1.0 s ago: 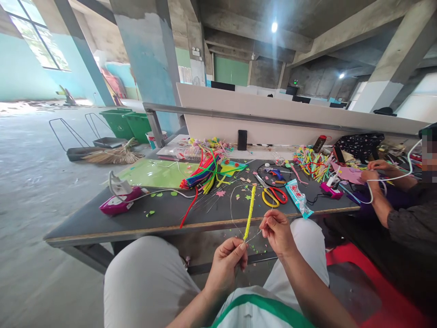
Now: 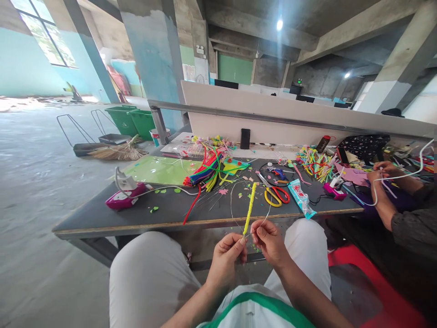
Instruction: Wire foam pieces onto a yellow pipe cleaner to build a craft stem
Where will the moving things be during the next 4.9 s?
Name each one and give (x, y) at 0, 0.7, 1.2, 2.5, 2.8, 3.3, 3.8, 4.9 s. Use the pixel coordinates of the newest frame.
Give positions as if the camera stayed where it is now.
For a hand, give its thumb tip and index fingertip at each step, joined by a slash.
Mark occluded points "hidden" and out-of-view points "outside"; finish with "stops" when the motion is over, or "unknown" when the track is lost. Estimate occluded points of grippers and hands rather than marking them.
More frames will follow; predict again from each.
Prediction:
yellow pipe cleaner stem with wire loops: (250, 210) (245, 209) (250, 196) (247, 209) stops
left hand: (244, 239)/(245, 246) (242, 239)/(242, 246) (218, 220)/(222, 212) (245, 240)/(246, 247) (244, 240)/(247, 246) (248, 247)/(247, 251) (245, 244)/(246, 250) (231, 228)/(235, 222)
right hand: (257, 228)/(254, 229) (243, 236)/(240, 236) (255, 226)/(252, 222) (242, 239)/(239, 238) (246, 233)/(244, 233) (244, 236)/(243, 241) stops

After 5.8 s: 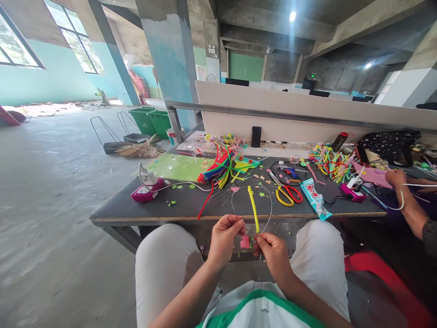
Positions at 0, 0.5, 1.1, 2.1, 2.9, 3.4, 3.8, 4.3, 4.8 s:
yellow pipe cleaner stem with wire loops: (254, 210) (250, 200) (242, 190) (249, 192) (253, 194) (252, 195) (252, 196) (250, 196) (229, 215)
left hand: (243, 222)/(240, 222) (223, 190)/(227, 182) (216, 177)/(215, 180) (258, 218)/(255, 219) (242, 208)/(246, 210) (226, 194)/(230, 202) (228, 192)/(228, 204) (224, 193)/(228, 204) (248, 194)/(247, 199)
right hand: (257, 236)/(254, 245) (254, 229)/(250, 233) (250, 215)/(247, 220) (257, 219)/(251, 225) (260, 220)/(253, 221) (260, 220)/(254, 225) (260, 220)/(254, 225) (260, 222)/(254, 224) (248, 235)/(245, 245)

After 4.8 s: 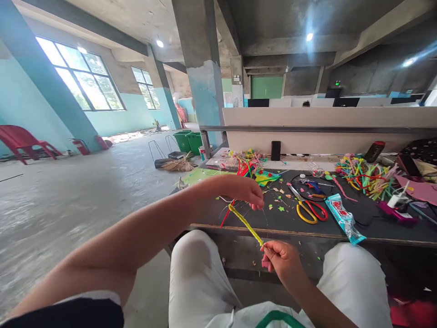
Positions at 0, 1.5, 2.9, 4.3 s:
yellow pipe cleaner stem with wire loops: (247, 224) (245, 236) (276, 212) (270, 217)
left hand: (262, 205)/(261, 210) (267, 220)/(266, 221) (272, 232)/(272, 235) (276, 241)/(275, 243)
right hand: (264, 246)/(261, 256) (261, 257)/(261, 271) (282, 240)/(277, 247) (278, 243)/(272, 247)

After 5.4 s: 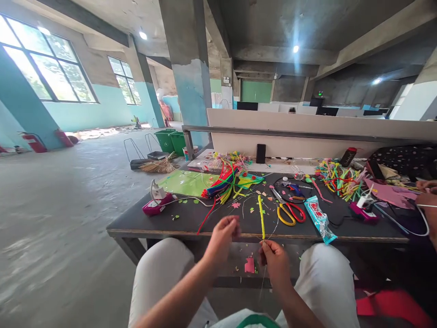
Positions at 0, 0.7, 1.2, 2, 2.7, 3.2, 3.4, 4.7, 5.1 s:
yellow pipe cleaner stem with wire loops: (262, 217) (262, 218) (257, 217) (250, 228) (259, 219) (253, 222) (251, 222) (231, 213) (230, 215)
left hand: (238, 217)/(239, 217) (260, 235)/(261, 233) (261, 234)/(261, 236) (248, 210)/(246, 213) (243, 217)/(242, 213) (258, 246)/(260, 248) (255, 248)/(257, 247) (241, 245)/(254, 239) (244, 239)/(253, 247)
right hand: (263, 241)/(259, 244) (262, 241)/(259, 246) (260, 244)/(256, 253) (256, 251)/(252, 257) (263, 245)/(258, 250) (258, 248)/(254, 254) (257, 249)/(253, 257) (244, 239)/(245, 247) (243, 241)/(244, 249)

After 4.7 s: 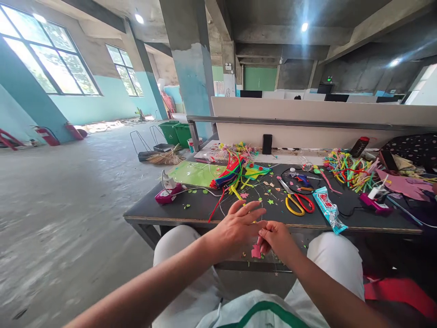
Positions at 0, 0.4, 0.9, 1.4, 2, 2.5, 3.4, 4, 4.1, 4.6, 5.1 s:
yellow pipe cleaner stem with wire loops: (243, 202) (242, 204) (273, 188) (275, 188) (275, 193) (275, 196) (285, 198) (281, 190) (276, 190) (292, 192) (285, 200)
left hand: (255, 233)/(268, 228) (258, 228)/(267, 236) (257, 240)/(262, 240) (261, 239)/(261, 243) (237, 238)/(237, 241) unknown
right hand: (257, 228)/(257, 235) (256, 230)/(257, 237) (270, 213)/(267, 216) (268, 215)/(266, 216) (275, 219)/(271, 222) (276, 220)/(273, 223) (287, 222)/(283, 225) (282, 217)/(275, 220) (280, 215)/(272, 217) (293, 217)/(286, 219) (291, 222)/(286, 226)

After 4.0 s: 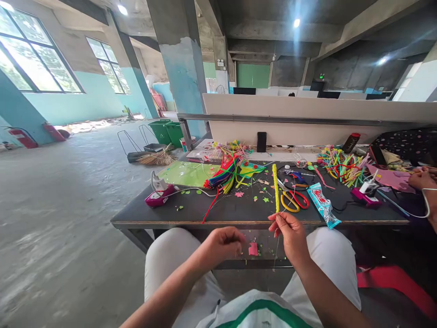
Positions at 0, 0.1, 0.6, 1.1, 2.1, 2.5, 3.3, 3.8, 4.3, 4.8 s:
yellow pipe cleaner stem with wire loops: (276, 189) (270, 189) (287, 190) (280, 198) (267, 198) (264, 199) (262, 201) (268, 197) (264, 192) (268, 196)
thin straight wire: hidden hidden hidden (262, 181) (245, 158) (256, 171) (258, 165) (261, 172) (269, 200) (278, 226)
left hand: (240, 249)/(244, 245) (245, 266)/(249, 263) unknown
right hand: (277, 216)/(270, 219) (275, 214)/(268, 216) (288, 215)/(282, 217) (286, 220)/(282, 224) (274, 222)/(269, 226) (271, 223)/(266, 227) (270, 225)/(264, 230) (274, 222)/(268, 226) (277, 232)/(277, 240) (272, 234)/(273, 243)

